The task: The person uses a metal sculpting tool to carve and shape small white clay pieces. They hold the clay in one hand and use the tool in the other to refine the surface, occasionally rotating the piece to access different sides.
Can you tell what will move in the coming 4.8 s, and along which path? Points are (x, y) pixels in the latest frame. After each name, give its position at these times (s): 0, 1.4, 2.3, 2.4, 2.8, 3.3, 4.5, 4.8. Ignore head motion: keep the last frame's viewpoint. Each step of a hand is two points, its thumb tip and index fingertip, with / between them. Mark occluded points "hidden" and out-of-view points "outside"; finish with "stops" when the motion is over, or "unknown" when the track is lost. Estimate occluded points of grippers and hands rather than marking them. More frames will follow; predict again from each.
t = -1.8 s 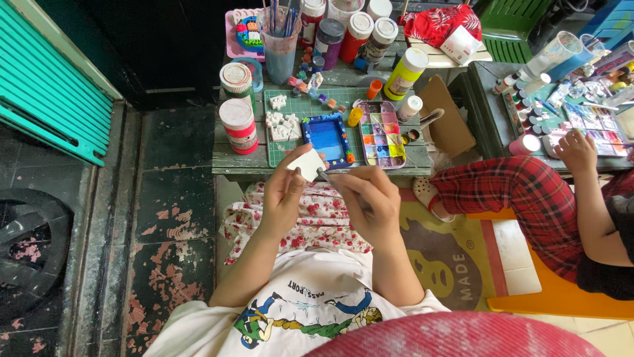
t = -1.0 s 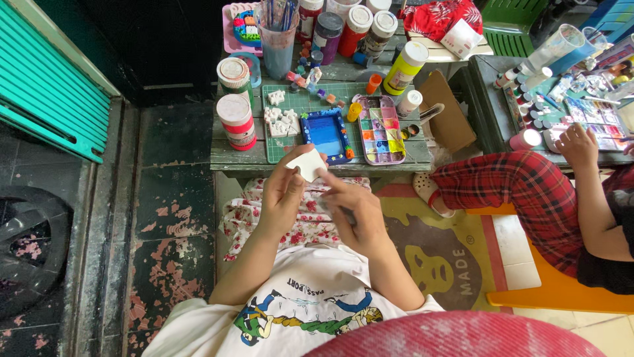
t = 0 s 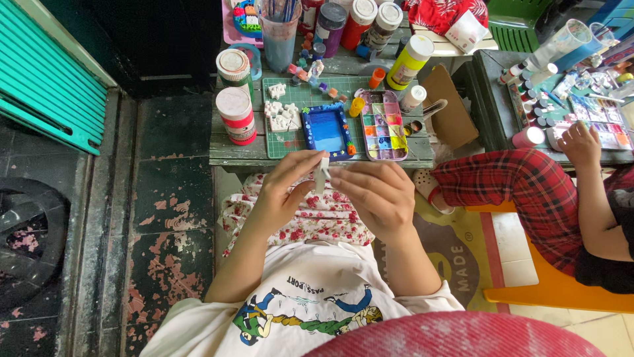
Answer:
folded gray sandpaper: (323, 178) (373, 200) (354, 209) (354, 210) (353, 208) (341, 209) (371, 203) (369, 203)
small white clay piece: (323, 168) (307, 175) (301, 173) (299, 172) (310, 180) (313, 181) (316, 185) (317, 192)
left hand: (311, 184)/(322, 153) (291, 162)/(309, 169) (304, 163)/(306, 167) (310, 169)/(307, 167) (299, 163)/(317, 184) (301, 164)/(315, 185) (334, 196)/(318, 184) (328, 195)/(323, 177)
right hand: (339, 188)/(334, 176) (369, 190)/(374, 184) (362, 178)/(355, 169) (363, 178)/(355, 170) (351, 194)/(355, 184) (335, 200)/(333, 199) (390, 177)/(389, 169) (368, 193)/(377, 181)

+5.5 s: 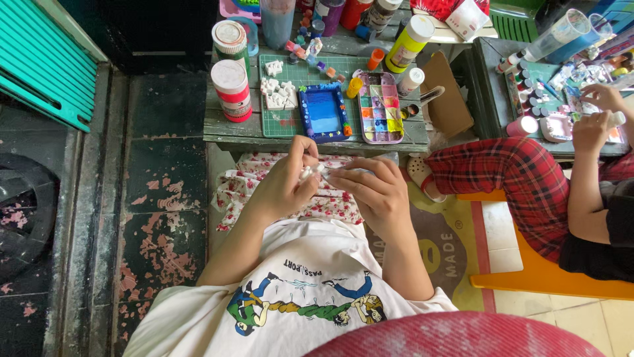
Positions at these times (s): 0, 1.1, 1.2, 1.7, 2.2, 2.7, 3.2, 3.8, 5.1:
folded gray sandpaper: (329, 174) (342, 188) (336, 190) (323, 186) (333, 192) (338, 192) (347, 193) (346, 191) (350, 187)
small white clay piece: (310, 172) (314, 157) (317, 154) (317, 154) (318, 161) (322, 156) (308, 142) (312, 149) (322, 155)
left hand: (317, 177)/(310, 157) (318, 130)/(325, 144) (318, 127)/(323, 144) (312, 130)/(316, 142) (306, 145)/(327, 151) (320, 166)/(325, 135) (299, 144)/(310, 126) (305, 154)/(316, 134) (309, 161)/(322, 144)
right hand: (344, 186)/(332, 176) (347, 174)/(348, 162) (339, 181)/(341, 170) (329, 175)/(332, 162) (338, 172)/(337, 159) (343, 168)/(335, 156) (353, 167)/(343, 155) (355, 169)/(352, 154) (345, 178)/(348, 173)

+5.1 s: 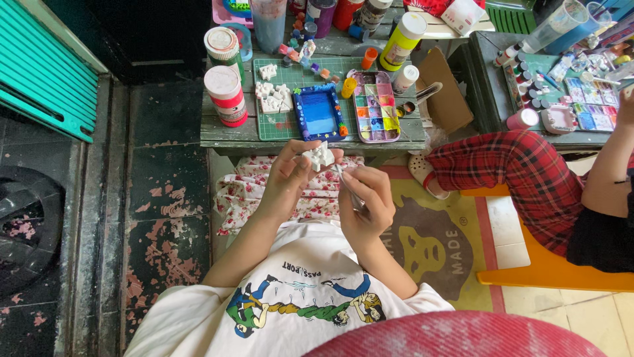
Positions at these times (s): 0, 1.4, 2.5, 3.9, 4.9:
folded gray sandpaper: (348, 187) (340, 180) (370, 185) (362, 188) (323, 193)
small white clay piece: (319, 156) (315, 143) (290, 76) stops
small white clay piece: (263, 90) (263, 90) hidden (269, 91) (310, 130)
left hand: (305, 162)/(318, 145) (319, 156)/(320, 136) (282, 81)/(284, 69) (275, 93)/(262, 70) (319, 156)/(314, 117)
right hand: (342, 179)/(344, 174) (334, 161)/(337, 155) (376, 165)/(375, 161) (367, 169)/(367, 166) (333, 176)/(334, 175)

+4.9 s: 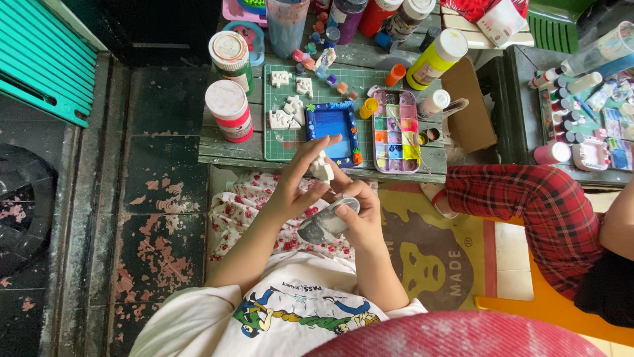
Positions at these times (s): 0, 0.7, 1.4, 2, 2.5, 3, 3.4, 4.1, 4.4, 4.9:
folded gray sandpaper: (328, 222) (341, 220) (336, 215) (336, 210) (334, 215) (350, 207) (335, 210) (352, 210) (343, 213) (341, 209)
small white clay piece: (321, 168) (298, 179) (304, 180) (305, 177) (302, 182) (301, 179) (299, 180) (292, 180) (304, 184) (311, 181)
left hand: (327, 183)/(326, 140) (278, 172)/(302, 170) (292, 185)/(302, 162) (295, 186)/(301, 158) (294, 190)/(300, 159) (285, 173)/(300, 161) (286, 178)/(299, 158) (307, 175)/(307, 162) (287, 180)/(317, 167) (295, 174)/(319, 164)
right hand: (340, 206)/(342, 203) (336, 203)/(347, 193) (324, 191)/(326, 180) (324, 187)/(326, 177) (324, 188)/(322, 176) (342, 190)/(350, 182) (325, 188)/(332, 179) (346, 192)/(356, 182) (332, 197)/(342, 189) (323, 194)/(330, 185)

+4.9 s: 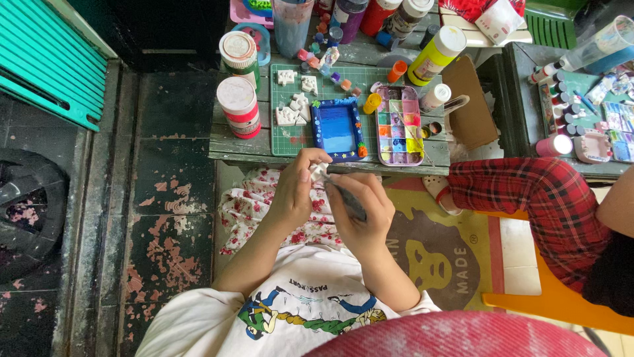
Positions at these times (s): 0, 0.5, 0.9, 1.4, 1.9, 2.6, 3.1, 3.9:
folded gray sandpaper: (348, 200) (345, 199) (349, 193) (342, 204) (345, 200) (350, 196) (357, 197) (362, 202)
small white clay piece: (318, 172) (320, 168) (322, 169) (320, 167) (323, 170) (318, 171) (305, 169) (315, 173)
left hand: (302, 167)/(324, 159) (308, 164)/(327, 157) (308, 164)/(327, 155) (307, 164)/(326, 155) (311, 165)/(329, 161) (306, 161)/(327, 165) (317, 161)/(322, 170) (300, 157)/(330, 169)
right hand: (330, 186)/(337, 177) (328, 188)/(335, 179) (333, 184)/(342, 174) (325, 187)/(330, 180) (332, 186)/(339, 174) (333, 182)/(338, 171) (348, 180)/(355, 170) (355, 186)/(362, 175)

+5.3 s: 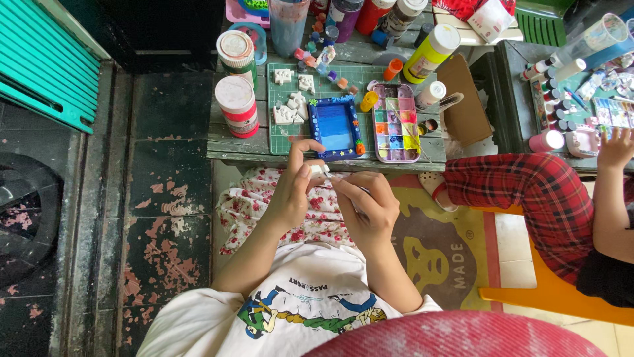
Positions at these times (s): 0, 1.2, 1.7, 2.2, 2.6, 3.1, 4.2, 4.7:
folded gray sandpaper: (353, 196) (368, 195) (334, 168) (325, 175) (317, 184) (330, 170) (336, 180) (367, 181)
small white clay piece: (317, 171) (295, 163) (309, 175) (308, 172) (308, 171) (313, 175) (310, 167) (300, 159)
left hand: (302, 165)/(317, 149) (315, 161)/(318, 159) (296, 154)/(319, 170) (294, 152)/(314, 170) (296, 151)/(314, 171) (304, 156)/(319, 171) (305, 147)/(318, 169) (319, 153)/(324, 156)
right hand: (339, 186)/(338, 179) (357, 183)/(366, 174) (334, 185)/(328, 172) (327, 190)/(322, 179) (324, 198)/(317, 191) (338, 183)/(335, 175) (336, 187)/(334, 183) (363, 181)/(367, 173)

